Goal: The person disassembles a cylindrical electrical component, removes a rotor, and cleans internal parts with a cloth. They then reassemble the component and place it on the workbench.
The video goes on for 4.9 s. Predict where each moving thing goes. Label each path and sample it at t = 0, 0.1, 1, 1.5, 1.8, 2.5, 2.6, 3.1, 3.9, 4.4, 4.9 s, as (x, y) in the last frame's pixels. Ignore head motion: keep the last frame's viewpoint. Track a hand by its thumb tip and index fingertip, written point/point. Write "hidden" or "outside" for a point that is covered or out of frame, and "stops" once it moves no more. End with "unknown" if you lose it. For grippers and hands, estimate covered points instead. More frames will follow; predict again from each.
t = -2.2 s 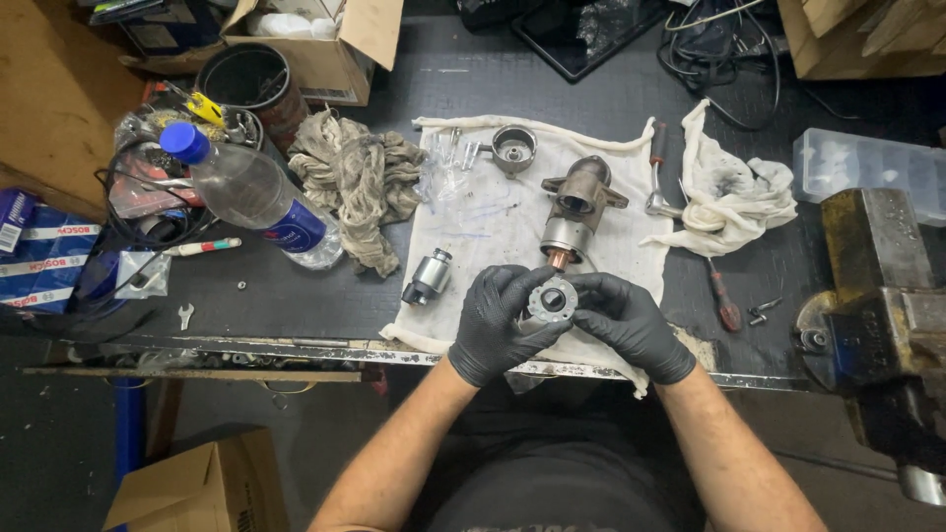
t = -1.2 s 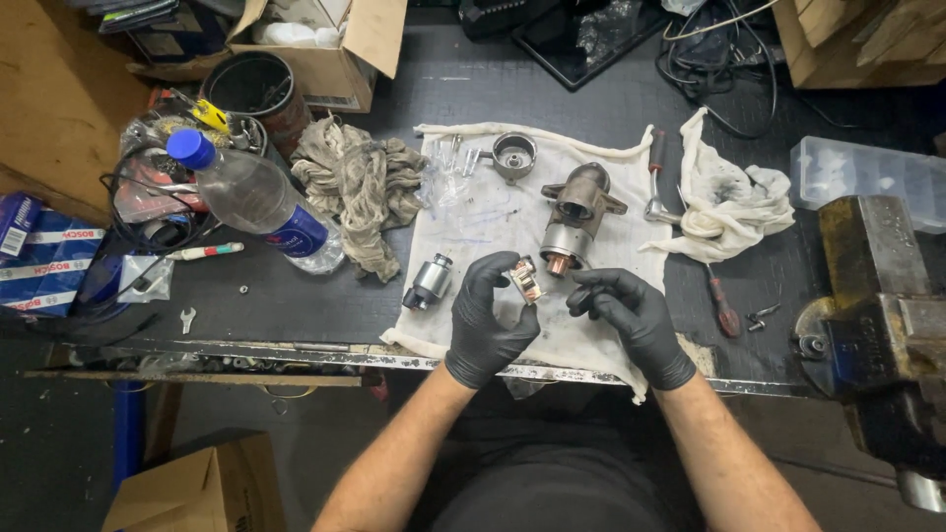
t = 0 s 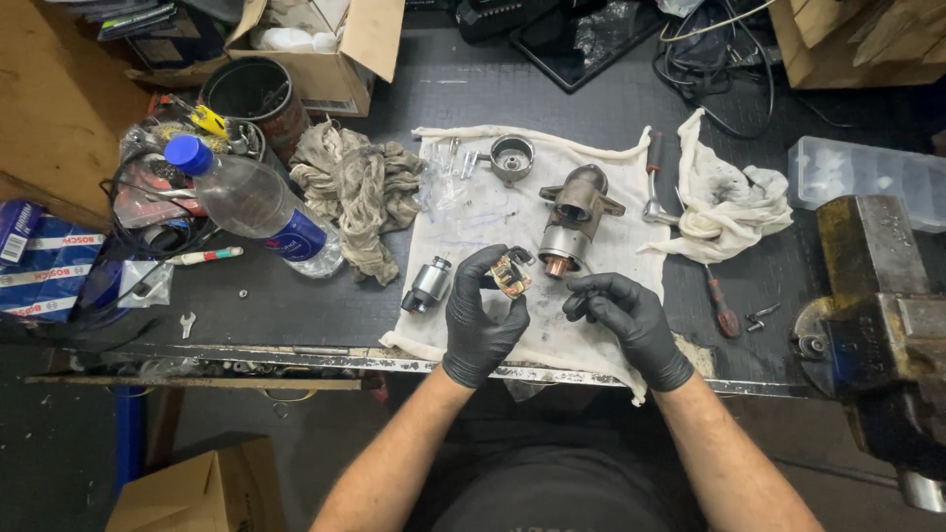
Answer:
round brush holder with copper contacts: (510, 275) (511, 275) (567, 311) (565, 303) (561, 300) (599, 299) (604, 302) (578, 275) (569, 279) (583, 290) (585, 297)
grey metal motor end cap: (510, 157) (510, 157) (510, 157) (510, 157) (510, 157) (527, 154) (528, 145) (530, 299) (542, 288) (540, 301) (557, 305)
left hand: (517, 297)/(498, 253) (519, 296)/(500, 254) (559, 323)/(565, 300) (557, 324)/(564, 284) (557, 315)/(565, 279) (530, 172)/(516, 138) (531, 167)/(515, 120) (531, 282)/(538, 267) (554, 310)/(531, 248) (561, 326)/(526, 250) (571, 327)/(549, 264)
right hand: (587, 299)/(573, 282) (587, 298)/(573, 281) (552, 340)/(558, 288) (565, 308)/(572, 289) (572, 296)/(579, 280) (607, 274)/(600, 260) (616, 276)/(604, 261) (591, 285)/(583, 242) (586, 275)/(565, 247) (615, 269)/(578, 253) (593, 277)/(565, 259)

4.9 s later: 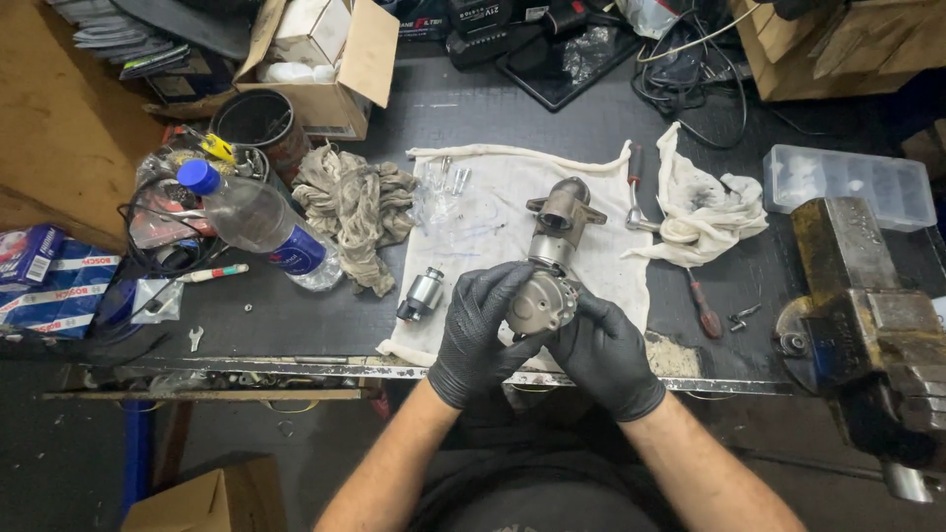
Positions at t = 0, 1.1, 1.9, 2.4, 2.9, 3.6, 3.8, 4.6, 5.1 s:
round brush holder with copper contacts: (568, 300) (533, 303) (542, 307) (547, 320) (555, 320) (548, 316) (544, 314) (555, 312) (554, 315)
grey metal motor end cap: (535, 304) (513, 307) (542, 302) (548, 319) (552, 322) (549, 318) (545, 316) (556, 316) (555, 317)
left hand: (555, 329)/(531, 268) (545, 335)/(513, 273) (532, 319)/(519, 278) (532, 321)/(522, 300) (530, 316)/(532, 270) (527, 316)/(527, 292) (514, 326)/(516, 304) (531, 324)/(524, 300) (530, 329)/(529, 304)
right hand: (574, 281)/(547, 264) (542, 330)/(532, 305) (539, 314)/(540, 274) (562, 304)/(529, 290) (542, 306)/(524, 309) (544, 298)/(527, 295) (542, 299)/(525, 288) (568, 286)/(535, 297) (555, 298)/(540, 289)

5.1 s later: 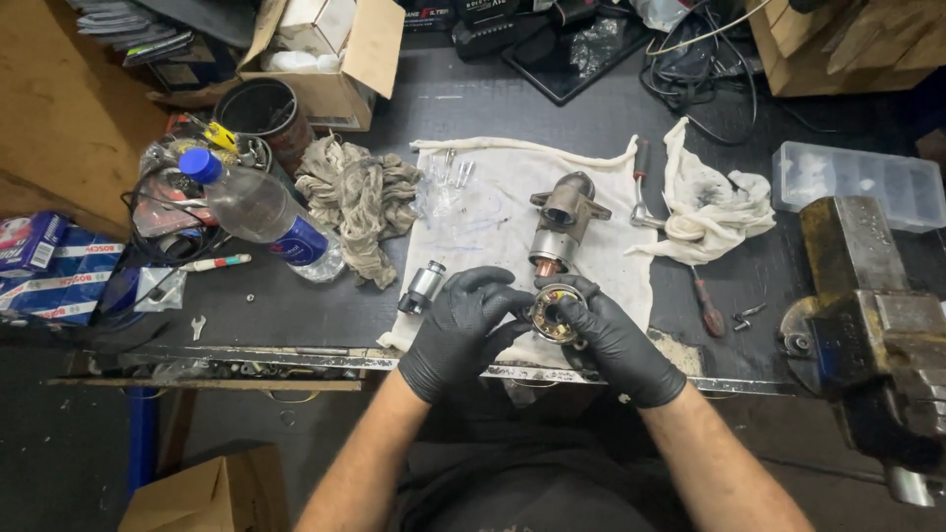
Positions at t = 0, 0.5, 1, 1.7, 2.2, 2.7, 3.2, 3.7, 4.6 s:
round brush holder with copper contacts: (557, 312) (565, 321) (571, 316) (553, 288) (542, 303) (538, 303) (541, 338) (553, 341) (543, 350)
grey metal motor end cap: (559, 315) (566, 327) (574, 330) (557, 274) (565, 296) (555, 297) (559, 320) (563, 329) (555, 335)
left hand: (532, 326)/(532, 300) (541, 334)/(547, 303) (545, 335)/(546, 322) (532, 296)/(513, 257) (527, 309)/(525, 300) (526, 306)/(527, 301) (541, 317)/(531, 302) (550, 320)/(533, 311) (536, 324)/(537, 343)
right hand: (558, 295)/(544, 285) (575, 289)/(546, 308) (581, 280)/(557, 329) (532, 299)/(551, 249) (551, 322)/(561, 261) (530, 322)/(535, 254) (519, 337)/(540, 283) (535, 328)/(544, 294) (520, 350)/(531, 302)

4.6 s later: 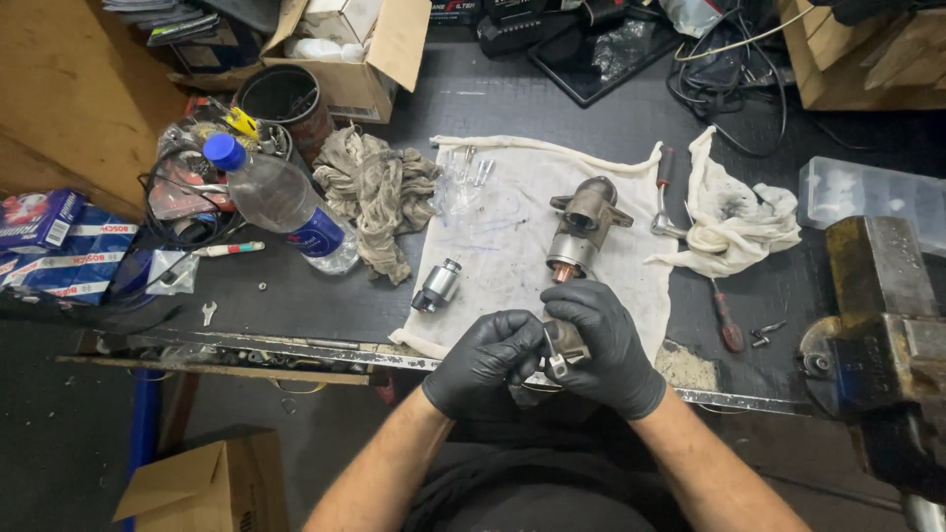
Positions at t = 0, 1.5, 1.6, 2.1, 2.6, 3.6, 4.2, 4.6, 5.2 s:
left hand: (548, 328)/(547, 347) (547, 313)/(545, 305) (547, 311)/(543, 311) (548, 325)/(546, 324) (550, 325)/(545, 322) (558, 309)/(554, 293) (542, 311)/(547, 301) (547, 298)/(552, 290) (546, 304)/(553, 297)
right hand: (532, 353)/(545, 306) (554, 338)/(530, 299) (559, 328)/(533, 299) (550, 310)/(534, 308) (550, 312)/(529, 309) (547, 325)/(566, 296) (521, 342)/(545, 306) (519, 321)/(536, 290) (570, 304)/(539, 291)

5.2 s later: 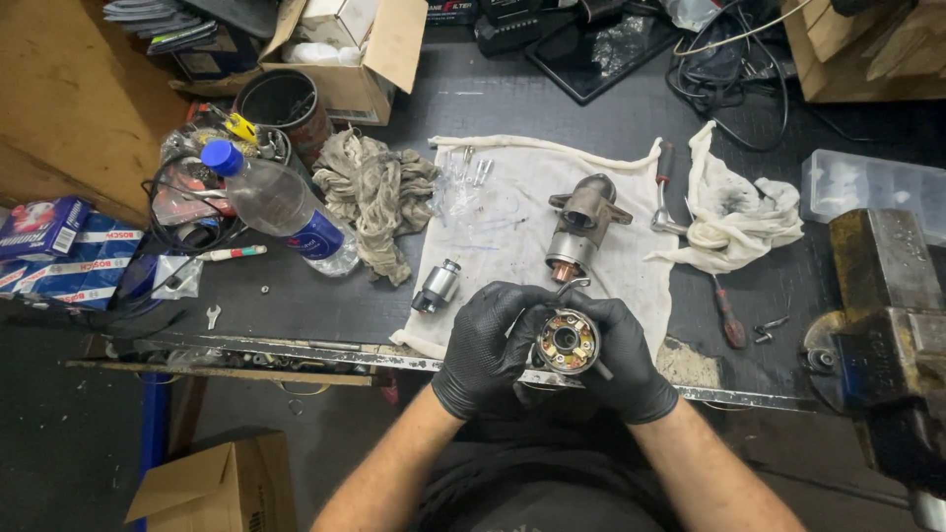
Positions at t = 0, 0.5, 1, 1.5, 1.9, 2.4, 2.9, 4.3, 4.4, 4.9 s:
round brush holder with copper contacts: (566, 340) (555, 343) (548, 335) (536, 337) (526, 334) (527, 339) (533, 345) (519, 319) (519, 320) (527, 333)
grey metal motor end cap: (569, 341) (570, 338) (573, 332) (567, 339) (568, 332) (560, 338) (563, 347) (562, 319) stops
left hand: (548, 304)/(555, 296) (551, 315)/(550, 304) (554, 310)/(552, 281) (541, 330)/(533, 307) (534, 318)/(520, 299) (534, 332)/(533, 308) (546, 329)/(534, 312) (517, 294)/(516, 285) (523, 296)/(525, 287) (537, 311)/(535, 283)
right hand: (574, 303)/(543, 290) (567, 339)/(553, 298) (545, 344)/(564, 287) (543, 351)/(556, 301) (543, 353)/(558, 298) (533, 370)/(546, 298) (546, 358)/(553, 292) (544, 335)/(546, 289) (546, 334)/(546, 288) (543, 335)/(528, 294)

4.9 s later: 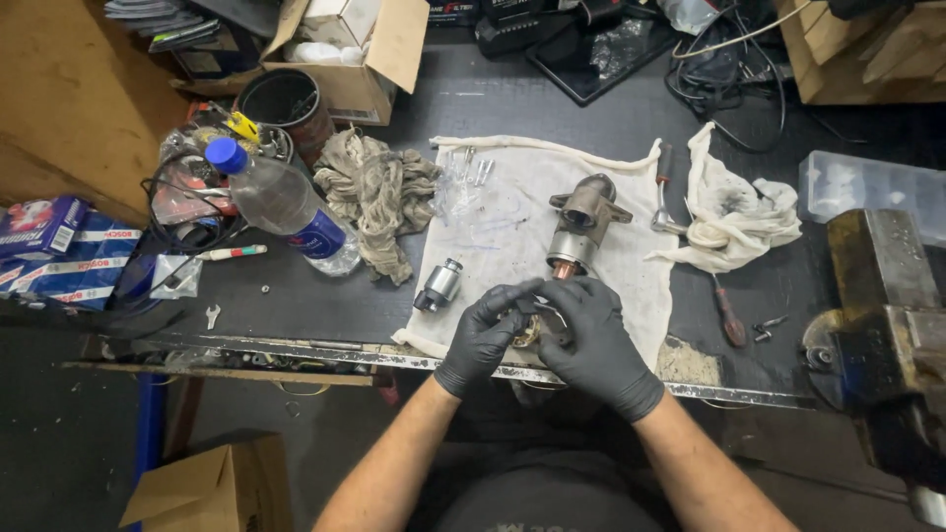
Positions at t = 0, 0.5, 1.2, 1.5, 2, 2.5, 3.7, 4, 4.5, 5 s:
round brush holder with copper contacts: (525, 331) (514, 333) (551, 321) (557, 327) (543, 297) hidden (511, 294) (515, 321) (527, 357) (534, 289)
dirty grey-beige rag: (386, 204) (386, 204) (386, 204) (387, 183) (479, 231) (511, 309) (389, 280) stops
left hand: (535, 310)/(533, 282) (538, 324)/(528, 276) (509, 266)/(492, 223) (394, 206)/(396, 194) (445, 249)/(452, 226) (496, 312)/(493, 291) (522, 336)/(484, 250) (530, 344)/(514, 289) (549, 375)/(545, 327) (542, 306)/(542, 263)
right hand: (541, 333)/(526, 292) (529, 330)/(531, 312) (561, 322)/(566, 301) (573, 331)/(577, 315) (561, 298)/(565, 280) (543, 311)/(539, 294) (538, 301)/(538, 283) (544, 324)/(542, 298) (556, 354)/(554, 332) (549, 295)/(549, 284)

